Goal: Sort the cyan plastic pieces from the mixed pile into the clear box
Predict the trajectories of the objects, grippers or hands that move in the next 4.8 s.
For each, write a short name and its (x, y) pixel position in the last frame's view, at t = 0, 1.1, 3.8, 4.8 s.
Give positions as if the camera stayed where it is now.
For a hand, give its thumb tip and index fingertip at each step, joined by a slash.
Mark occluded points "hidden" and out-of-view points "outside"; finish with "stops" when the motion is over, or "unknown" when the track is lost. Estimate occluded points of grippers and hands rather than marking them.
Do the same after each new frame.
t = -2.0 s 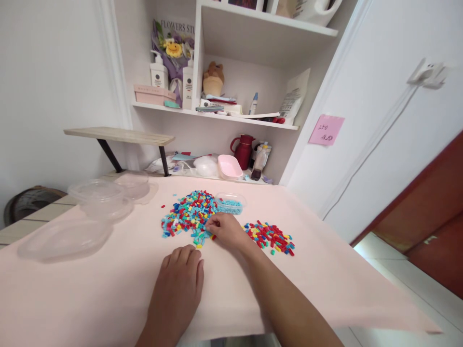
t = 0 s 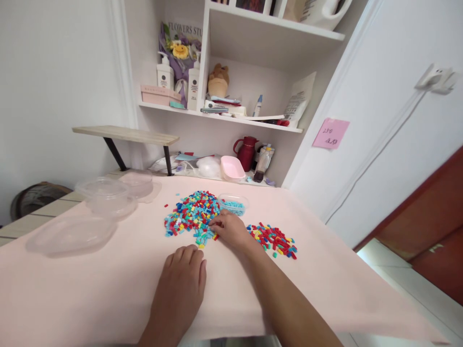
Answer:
small cyan plastic piece: (211, 227) (238, 196) hidden hidden
left hand: (200, 263)/(205, 259) (200, 264)/(204, 265) (192, 260)/(199, 260) (194, 263)/(202, 262)
right hand: (213, 228)/(209, 229) (239, 197)/(237, 195) (220, 216)/(214, 219) (205, 246)/(208, 233)

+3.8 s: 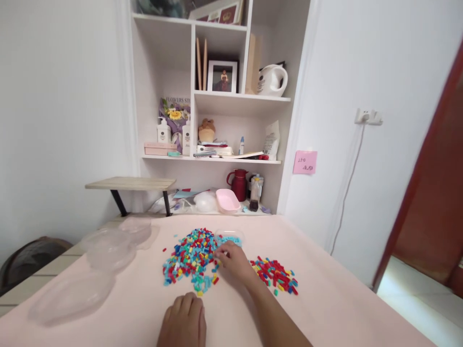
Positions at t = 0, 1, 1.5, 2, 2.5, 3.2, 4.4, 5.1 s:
small cyan plastic piece: hidden hidden (214, 264) (213, 266) (217, 267) (238, 233) hidden hidden
small cyan plastic piece: hidden hidden hidden hidden hidden hidden (212, 271) (228, 240)
right hand: (219, 255)/(214, 260) (207, 292)/(209, 276) (222, 264)/(215, 268) (227, 272)/(215, 269) (224, 272)/(219, 272) (238, 234)/(236, 235) (218, 275)/(211, 270) (229, 242)/(227, 241)

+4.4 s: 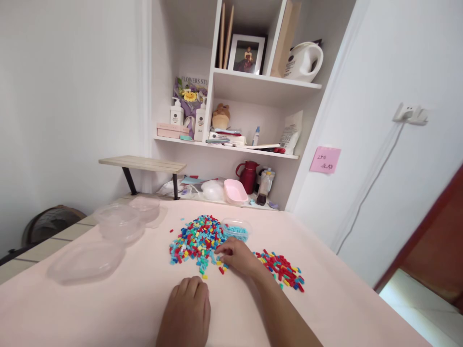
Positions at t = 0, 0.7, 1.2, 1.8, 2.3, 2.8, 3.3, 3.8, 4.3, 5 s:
small cyan plastic piece: (216, 255) (235, 228) (241, 223) hidden hidden hidden hidden hidden hidden hidden
small cyan plastic piece: hidden hidden hidden (214, 261) (214, 259) (213, 263) (235, 226) (237, 224) hidden hidden
small cyan plastic piece: hidden hidden hidden hidden hidden hidden hidden hidden (204, 270) (219, 249)
right hand: (222, 260)/(215, 255) (236, 230)/(233, 229) (243, 224)/(238, 223) (219, 255)/(220, 261) (228, 263)/(220, 264) (216, 266)/(216, 264) (235, 228)/(234, 230) (239, 225)/(235, 224) (205, 278)/(200, 272) (226, 253)/(221, 253)

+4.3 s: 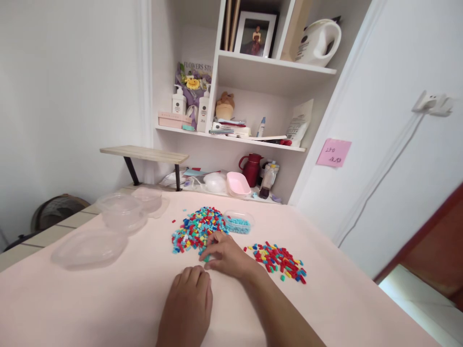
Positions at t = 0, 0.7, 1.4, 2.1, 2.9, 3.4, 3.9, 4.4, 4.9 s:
small cyan plastic piece: (205, 259) (221, 240) (227, 229) hidden hidden hidden hidden hidden hidden
small cyan plastic piece: hidden hidden hidden hidden hidden (218, 246) (219, 250) (222, 233) hidden
right hand: (207, 267)/(201, 261) (228, 244)/(223, 243) (229, 231)/(226, 233) (248, 216)/(244, 215) (226, 250)/(216, 245) (223, 248)/(218, 249) (223, 254)/(217, 247) (224, 235)/(221, 233) (246, 217)/(242, 212)

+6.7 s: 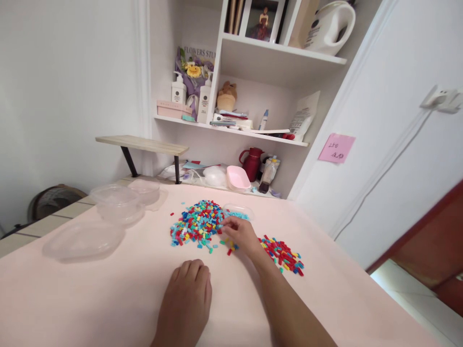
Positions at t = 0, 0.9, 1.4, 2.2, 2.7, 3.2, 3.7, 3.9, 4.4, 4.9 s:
small cyan plastic piece: hidden hidden (214, 245) (218, 234) (237, 211) hidden hidden hidden hidden hidden
left hand: (203, 277)/(209, 281) (203, 278)/(209, 282) (203, 279)/(210, 280) (204, 279)/(210, 280) (203, 279)/(210, 280) (204, 280)/(210, 279) (202, 280)/(209, 279) (201, 279)/(209, 276) (197, 277)/(206, 272) (197, 277)/(204, 274)
right hand: (223, 227)/(222, 227) (224, 228)/(220, 229) (216, 252)/(212, 244) (221, 233)/(217, 235) (238, 211)/(235, 212) (245, 209)/(246, 201) (225, 227)/(218, 229) (216, 237)/(209, 237) (206, 253)/(201, 243) (212, 249)/(211, 244)

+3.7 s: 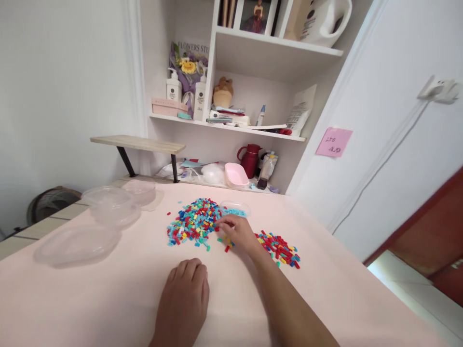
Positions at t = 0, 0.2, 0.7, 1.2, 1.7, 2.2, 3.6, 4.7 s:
small cyan plastic piece: hidden hidden (204, 241) (209, 239) (208, 241) (239, 203) hidden hidden
right hand: (222, 224)/(216, 226) (214, 234)/(207, 234) (205, 250)/(199, 241) (210, 246)/(209, 241) (209, 247)/(208, 243) (241, 205)/(237, 202) (216, 238)/(205, 230) (210, 242)/(210, 239)

